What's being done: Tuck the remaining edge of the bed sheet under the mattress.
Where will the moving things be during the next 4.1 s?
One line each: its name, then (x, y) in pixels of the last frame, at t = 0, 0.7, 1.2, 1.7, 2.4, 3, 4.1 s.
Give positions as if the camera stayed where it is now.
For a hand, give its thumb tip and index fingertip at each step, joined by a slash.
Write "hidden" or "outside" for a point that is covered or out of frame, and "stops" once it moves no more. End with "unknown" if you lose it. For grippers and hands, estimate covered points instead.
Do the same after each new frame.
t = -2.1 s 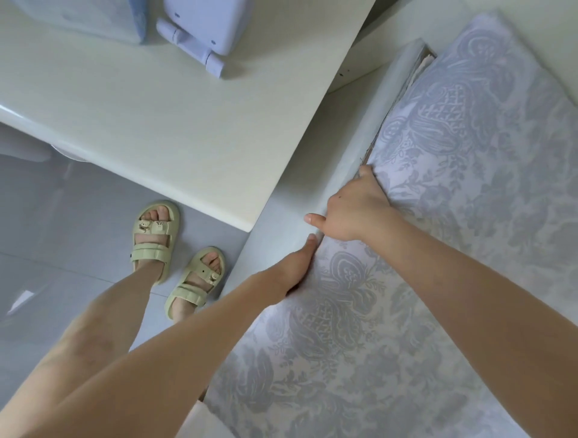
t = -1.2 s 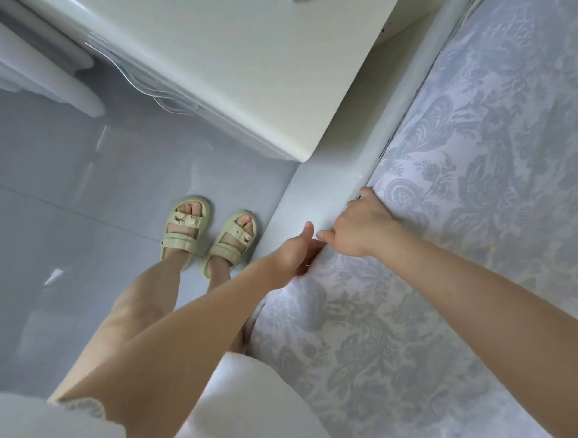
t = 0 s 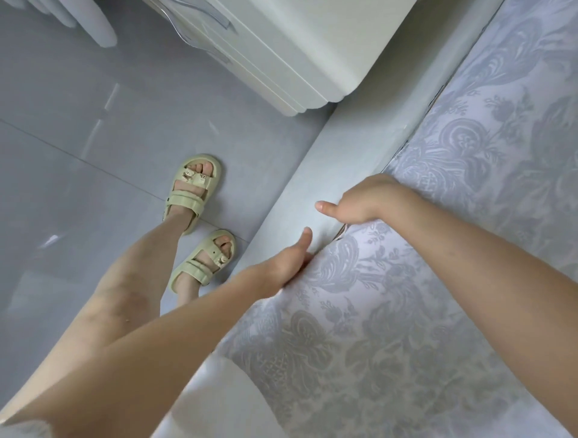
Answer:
grey floral bed sheet: (433, 262) (429, 283) (437, 274) (451, 250) (424, 306) (383, 362) (357, 408)
left hand: (308, 227)/(331, 270) (332, 211)/(341, 239) (340, 183)/(354, 202) (371, 174)/(390, 210) (281, 245)/(299, 269) (294, 294)/(314, 321) (233, 347)/(256, 370)
right hand: (315, 204)/(346, 208) (331, 191)/(367, 197) (357, 158)/(389, 181) (386, 141)/(412, 170) (335, 171)/(353, 174) (275, 297)/(308, 298) (241, 316)/(284, 319)

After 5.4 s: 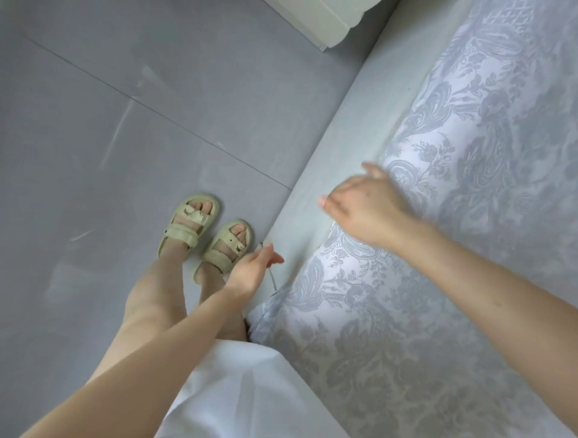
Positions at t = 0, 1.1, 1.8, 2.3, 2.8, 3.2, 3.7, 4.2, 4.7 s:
grey floral bed sheet: (452, 226) (372, 344) (380, 351) (356, 355) (351, 356) (336, 404) outside outside outside
left hand: (270, 243)/(287, 262) (267, 286)/(288, 316) (221, 337)/(239, 355) (224, 375)/(246, 389) (234, 358)/(255, 387) (206, 384)/(220, 409) (190, 420)/(204, 425) outside (198, 430)/outside
right hand: (322, 197)/(336, 209) (274, 284)/(308, 276) (243, 340)/(267, 344) (225, 375)/(267, 350) (230, 367)/(272, 344) (218, 376)/(245, 373) outside/(217, 433) outside (208, 389)/(254, 368)

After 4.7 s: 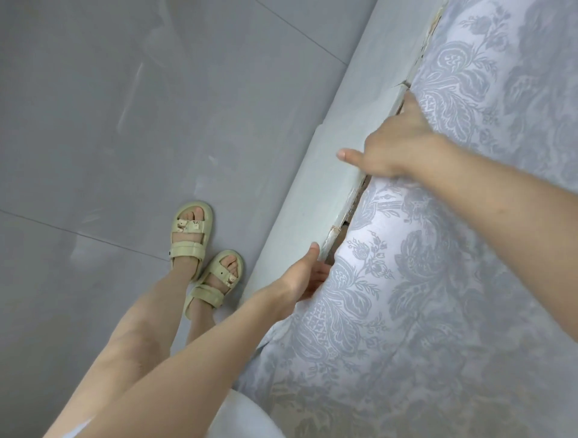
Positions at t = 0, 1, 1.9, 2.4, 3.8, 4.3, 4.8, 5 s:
grey floral bed sheet: (443, 253) (419, 299) (376, 375) (347, 433) outside outside (474, 209) (474, 209)
left hand: (317, 242)/(342, 274) (261, 332)/(283, 347) (256, 411)/(253, 436) (199, 405)/(210, 421) outside outside outside outside
right hand: (340, 160)/(378, 157) (257, 314)/(292, 302) (229, 376)/(270, 374) (209, 405)/(247, 408) outside outside outside outside

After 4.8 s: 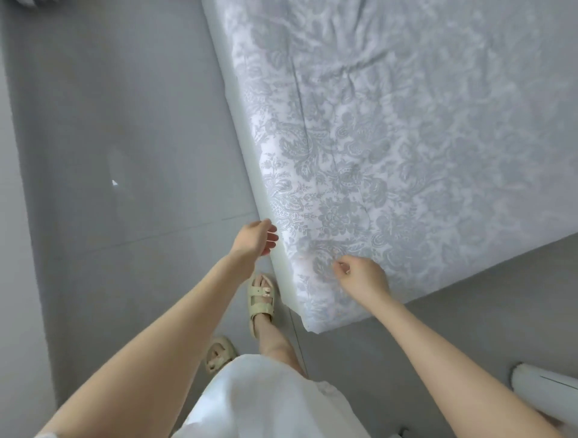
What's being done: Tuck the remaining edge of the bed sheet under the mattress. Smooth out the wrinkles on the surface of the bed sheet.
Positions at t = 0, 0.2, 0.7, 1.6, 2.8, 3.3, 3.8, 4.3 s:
grey floral bed sheet: (388, 144) (388, 144) (388, 144) (388, 144) outside outside outside outside
left hand: (268, 223)/(277, 232) (260, 161)/(272, 170) outside outside outside outside outside outside
right hand: (336, 262)/(340, 270) (357, 211)/(357, 228) outside outside outside outside outside outside

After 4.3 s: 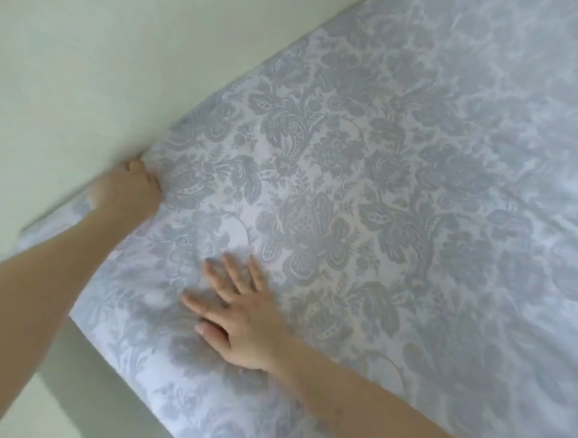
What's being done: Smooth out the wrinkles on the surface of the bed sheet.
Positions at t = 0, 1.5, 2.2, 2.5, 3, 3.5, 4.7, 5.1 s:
grey floral bed sheet: (361, 226) outside outside outside outside outside outside outside
left hand: (142, 173)/(134, 170) outside outside outside outside outside unknown
right hand: (196, 320)/(184, 292) outside outside outside outside outside unknown

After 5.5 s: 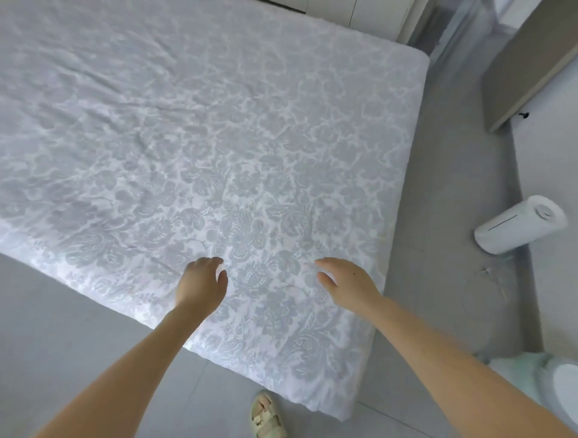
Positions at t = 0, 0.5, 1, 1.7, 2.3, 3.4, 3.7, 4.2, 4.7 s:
grey floral bed sheet: (226, 172) (257, 225) (259, 224) (205, 146) (205, 146) (12, 99) (2, 110) outside outside
left hand: (222, 268)/(220, 256) (317, 281)/(304, 264) (339, 340)/(319, 324) (115, 310)/(131, 298) outside outside/(9, 119) outside outside outside
right hand: (320, 271)/(316, 257) (313, 260)/(314, 242) (355, 272)/(368, 260) (247, 204)/(244, 207) (137, 124)/(151, 125) (84, 111)/(98, 104) (30, 109)/(43, 100) (58, 102)/(71, 92) outside

